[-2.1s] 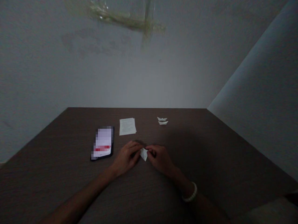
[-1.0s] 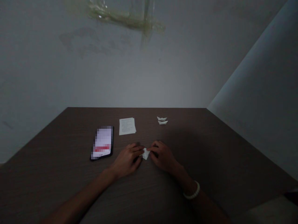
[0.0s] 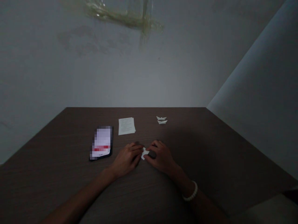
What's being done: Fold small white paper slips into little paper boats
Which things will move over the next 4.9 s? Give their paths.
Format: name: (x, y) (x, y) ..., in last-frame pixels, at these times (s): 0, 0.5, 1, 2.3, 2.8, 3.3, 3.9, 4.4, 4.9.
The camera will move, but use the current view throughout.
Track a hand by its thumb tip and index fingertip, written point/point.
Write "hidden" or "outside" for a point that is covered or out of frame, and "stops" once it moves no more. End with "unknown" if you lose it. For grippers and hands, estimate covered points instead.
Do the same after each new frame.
left hand: (141, 155)/(146, 153) (142, 155)/(146, 153) (141, 154)/(145, 150) (140, 154)/(144, 148) (140, 154)/(145, 147) (141, 154)/(145, 147) (141, 155)/(144, 149) (141, 154)/(143, 150) (140, 156)/(138, 160)
right hand: (146, 156)/(146, 151) (147, 153)/(147, 151) (147, 152)/(145, 148) (148, 152)/(148, 152) (149, 153)/(148, 154) (149, 154)/(145, 151) (148, 153)/(151, 155) (147, 153)/(143, 149) (147, 153)/(143, 149)

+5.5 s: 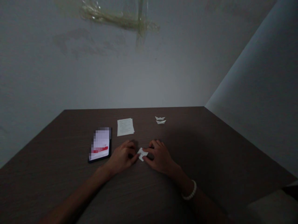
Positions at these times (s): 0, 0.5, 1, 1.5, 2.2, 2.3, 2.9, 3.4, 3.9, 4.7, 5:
left hand: (139, 154)/(135, 160) (138, 156)/(143, 156) (141, 158)/(143, 157) (140, 157)/(141, 158) (140, 156)/(136, 160) (141, 156)/(137, 159) (141, 154)/(137, 158) (140, 155)/(138, 158) (140, 156)/(138, 160) (139, 153)/(136, 157) (140, 153)/(136, 157)
right hand: (144, 157)/(143, 150) (144, 163)/(144, 152) (146, 158)/(145, 153) (147, 156)/(147, 157) (148, 156)/(148, 157) (148, 156)/(149, 157) (147, 154)/(148, 154) (146, 156)/(147, 156) (147, 156)/(148, 156) (147, 152)/(149, 154) (147, 152)/(149, 153)

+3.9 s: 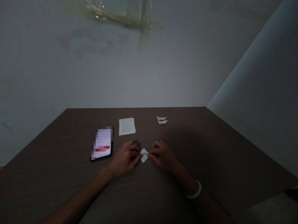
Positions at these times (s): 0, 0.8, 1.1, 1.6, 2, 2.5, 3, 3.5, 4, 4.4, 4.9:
left hand: (141, 156)/(140, 160) (141, 152)/(137, 156) (141, 152)/(137, 156) (141, 152)/(137, 155) (141, 153)/(145, 149) (142, 154)/(144, 154) (144, 156)/(144, 153) (136, 155)/(144, 153) (142, 156)/(144, 153) (142, 157)/(145, 156) (143, 160)/(146, 160)
right hand: (149, 156)/(149, 156) (148, 152)/(150, 154) (148, 152)/(150, 153) (148, 152)/(151, 153) (148, 151)/(150, 153) (149, 149)/(152, 150) (147, 152)/(149, 153) (145, 156)/(149, 152) (147, 157)/(149, 152) (147, 153)/(148, 151) (150, 150)/(150, 151)

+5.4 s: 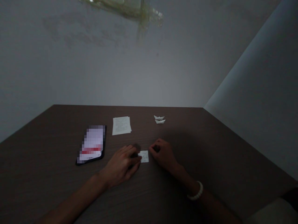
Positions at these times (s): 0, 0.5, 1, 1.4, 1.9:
left hand: (138, 163)/(142, 163) (138, 164)/(143, 163) (139, 165)/(142, 164) (139, 160)/(138, 163) (137, 158)/(141, 148)
right hand: (151, 148)/(151, 150) (145, 153)/(146, 149) (148, 150)/(147, 151) (146, 151)/(146, 152) (143, 157)/(145, 156)

